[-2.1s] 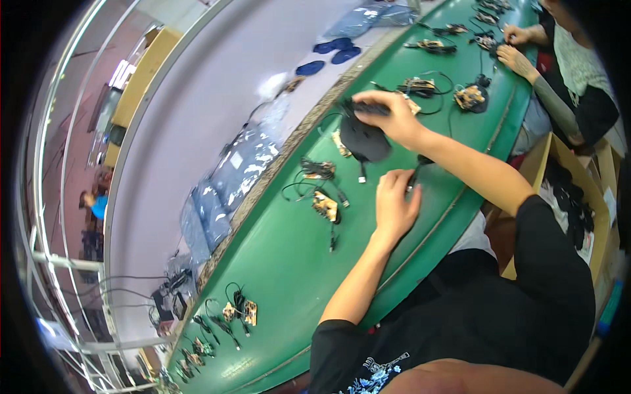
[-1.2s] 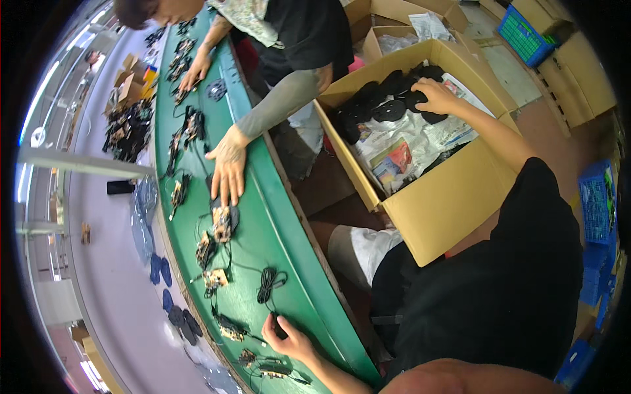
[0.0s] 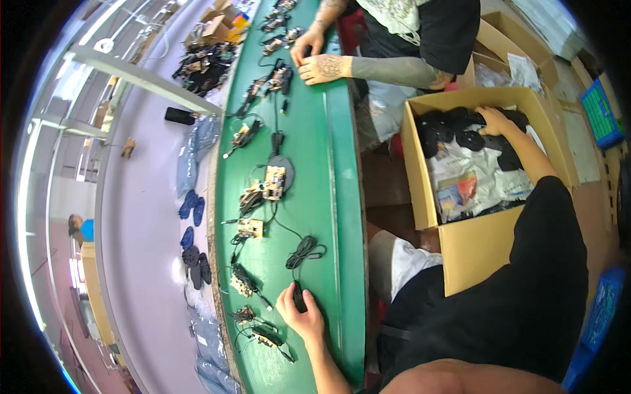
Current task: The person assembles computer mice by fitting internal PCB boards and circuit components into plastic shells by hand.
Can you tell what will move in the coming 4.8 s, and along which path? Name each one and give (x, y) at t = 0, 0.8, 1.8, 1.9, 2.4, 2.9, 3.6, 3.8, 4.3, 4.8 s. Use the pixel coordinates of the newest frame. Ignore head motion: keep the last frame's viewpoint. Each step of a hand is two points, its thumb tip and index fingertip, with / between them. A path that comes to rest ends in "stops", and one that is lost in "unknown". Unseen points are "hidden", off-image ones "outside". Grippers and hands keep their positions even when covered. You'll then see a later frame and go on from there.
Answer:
handful of black mouse base shells: (496, 120) (521, 91) (188, 250) (187, 251) (191, 262) stops
black mouse base shell: hidden hidden hidden hidden (187, 229) (274, 340) (312, 343) (306, 355) stops
left hand: (304, 293)/(292, 285) (318, 272)/(304, 263) (329, 265)/(312, 256) (329, 264)/(312, 255) (322, 264)/(303, 256) (282, 359)/(263, 358) (327, 340)/(307, 332) (323, 351)/(292, 342) (321, 355)/(294, 351) (320, 357)/(295, 352)
right hand: (481, 133)/(475, 107) (510, 94)/(516, 77) (191, 242)/(187, 211) (192, 239)/(189, 209) (188, 226)/(184, 216) (267, 327)/(260, 318) (207, 289)/(205, 288) (227, 324)/(227, 321) (308, 345)/(305, 344) (270, 326)/(263, 319)

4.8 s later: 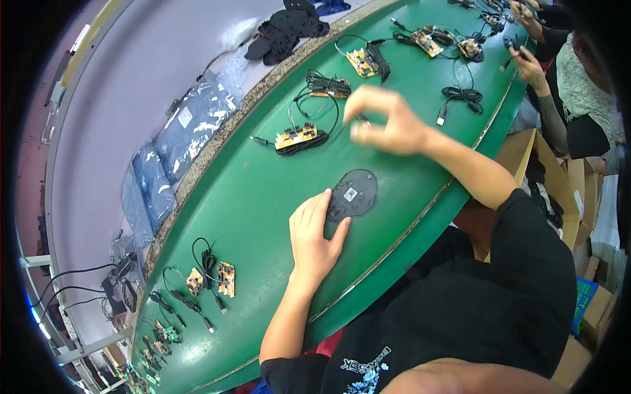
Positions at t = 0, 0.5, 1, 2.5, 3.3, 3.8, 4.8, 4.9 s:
black mouse base shell: (352, 195) (358, 196) (368, 195) stops
mouse circuit board with USB cable: (362, 63) (377, 65) hidden (362, 167) (348, 170) (359, 160) (367, 149) (360, 151)
left hand: (345, 221)/(328, 191) (347, 215)/(331, 186) (283, 210)/(243, 191) (313, 205)/(311, 201) (332, 220)/(336, 210) (340, 215)/(347, 194) (358, 185)/(359, 174) (360, 186)/(360, 176)
right hand: (356, 132)/(351, 119) (368, 58)/(380, 48) unknown

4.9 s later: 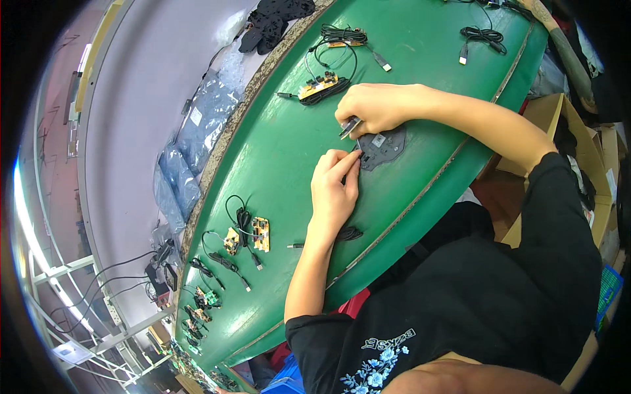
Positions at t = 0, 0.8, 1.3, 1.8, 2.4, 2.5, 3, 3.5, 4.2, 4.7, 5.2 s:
black mouse base shell: (381, 147) (381, 147) (387, 147) (388, 148) (397, 140) (397, 140) (400, 142) (404, 134) (393, 129) (503, 58) (503, 58)
mouse circuit board with USB cable: (350, 127) (358, 136) (378, 145) (380, 146) (387, 140) (387, 140) (389, 138) (395, 131) (387, 127) (499, 53) (499, 53)
black mouse base shell: hidden hidden hidden hidden hidden hidden hidden hidden hidden (256, 52) (280, 125)
left hand: (358, 162)/(358, 152) (361, 164)/(360, 143) (363, 161)/(363, 137) (385, 161)/(367, 137) (385, 162)/(370, 138) (384, 161)/(370, 136) (389, 160)/(374, 138) (392, 156)/(376, 134) (378, 157)/(359, 133) (347, 210)/(344, 202) (335, 198)/(283, 186)
right hand: (356, 136)/(353, 125) (368, 134)/(358, 131) (397, 148)/(380, 144) (394, 152)/(382, 141) (405, 134)/(390, 121) (405, 134)/(389, 122) (397, 131)/(394, 126) (417, 130)/(400, 120) (390, 134)/(378, 118) (277, 44)/(270, 31) (311, 153)/(300, 139)

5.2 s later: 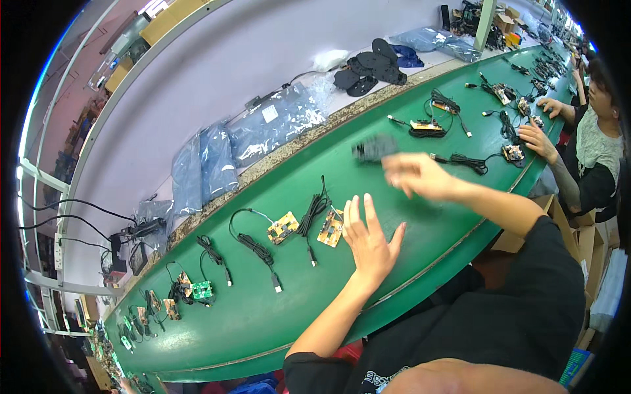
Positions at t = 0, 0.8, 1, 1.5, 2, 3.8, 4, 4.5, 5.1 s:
black mouse base shell: (375, 150) (373, 168) (395, 188) (401, 213) (407, 209) (451, 210) stops
mouse circuit board with USB cable: (425, 126) (425, 126) (425, 126) (425, 126) (425, 126) (445, 251) (438, 219) (414, 183) (412, 189)
small clear sensor lens: hidden hidden (411, 169) (406, 209) (426, 207) stops
left hand: (397, 221)/(368, 195) (377, 185)/(356, 154) (393, 209)/(386, 187) (398, 226)/(389, 198) (397, 226)/(390, 200) (390, 263)/(398, 256) (391, 228)/(388, 221) (391, 220)/(391, 213) (390, 226)/(394, 216)
right hand: (392, 180)/(382, 167) (337, 110)/(336, 107) (404, 172)/(402, 168) (408, 210)/(405, 206) (414, 203)/(407, 192) (450, 260)/(444, 258) (437, 236)/(423, 222) (406, 190)/(403, 188) (407, 200)/(403, 195)

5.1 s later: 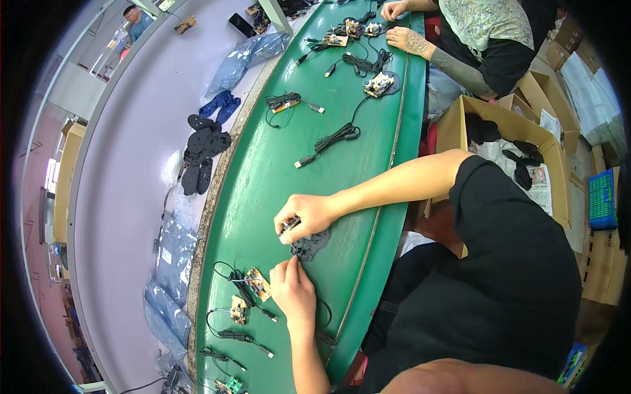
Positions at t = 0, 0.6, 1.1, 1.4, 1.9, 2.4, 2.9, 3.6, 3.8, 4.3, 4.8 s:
black mouse base shell: (311, 243) (311, 243) (311, 243) (311, 243) (311, 243) (311, 243) (322, 229) (331, 219) (332, 217) (340, 217) (342, 213)
mouse circuit board with USB cable: (290, 226) (302, 226) (303, 211) (298, 212) (291, 222) (317, 218) (325, 225) (331, 217) (330, 217) (337, 214) (336, 210)
left hand: (297, 265)/(294, 256) (303, 277)/(298, 256) (301, 247)/(299, 242) (308, 250)/(307, 241) (309, 245)/(305, 233) (314, 244)/(310, 230) (314, 242)/(311, 222) (334, 235)/(315, 221) (333, 235)/(315, 220) (339, 233)/(323, 220) (337, 234)/(318, 219)
right hand: (286, 244)/(286, 237) (298, 245)/(296, 238) (298, 226)/(294, 217) (306, 222)/(301, 213) (304, 225)/(293, 215) (321, 225)/(314, 218) (341, 231)/(327, 227) (344, 209)/(326, 203) (348, 209)/(329, 203) (346, 207)/(341, 201) (345, 195)/(331, 182)

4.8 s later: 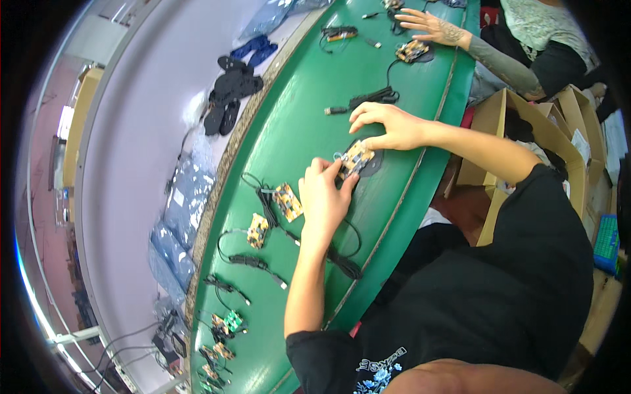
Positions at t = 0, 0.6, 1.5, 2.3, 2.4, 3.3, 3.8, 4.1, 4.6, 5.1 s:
black mouse base shell: (417, 52) (393, 40) (387, 33) stops
mouse circuit board with USB cable: (412, 50) (390, 37) (384, 31) stops
black mouse base shell: (364, 160) (372, 167) (375, 168) (403, 89) stops
mouse circuit board with USB cable: (356, 159) (365, 169) (367, 166) (398, 86) stops
black mouse base shell: hidden hidden hidden (234, 93) (240, 88) (353, 249) (345, 256) (327, 259) (326, 260) (327, 254)
small clear sensor lens: hidden hidden hidden hidden hidden hidden (212, 179) (328, 243) (325, 255) (324, 252)
left hand: (355, 178)/(340, 163) (363, 188)/(346, 170) (368, 183)/(353, 166) (335, 246)/(322, 231) (334, 245)/(319, 231) (365, 252)/(353, 236) (356, 263)/(342, 246) (336, 268)/(309, 247) (337, 269)/(309, 248) (306, 263)/(277, 249)
right hand: (367, 146)/(356, 133) (389, 69)/(388, 45) (386, 158)/(365, 151) (287, 95)/(275, 80) (255, 88)/(250, 64) (222, 146)/(213, 146) (211, 177)/(210, 173) (336, 244)/(331, 240) (334, 254)/(329, 251) (303, 181)/(295, 148)

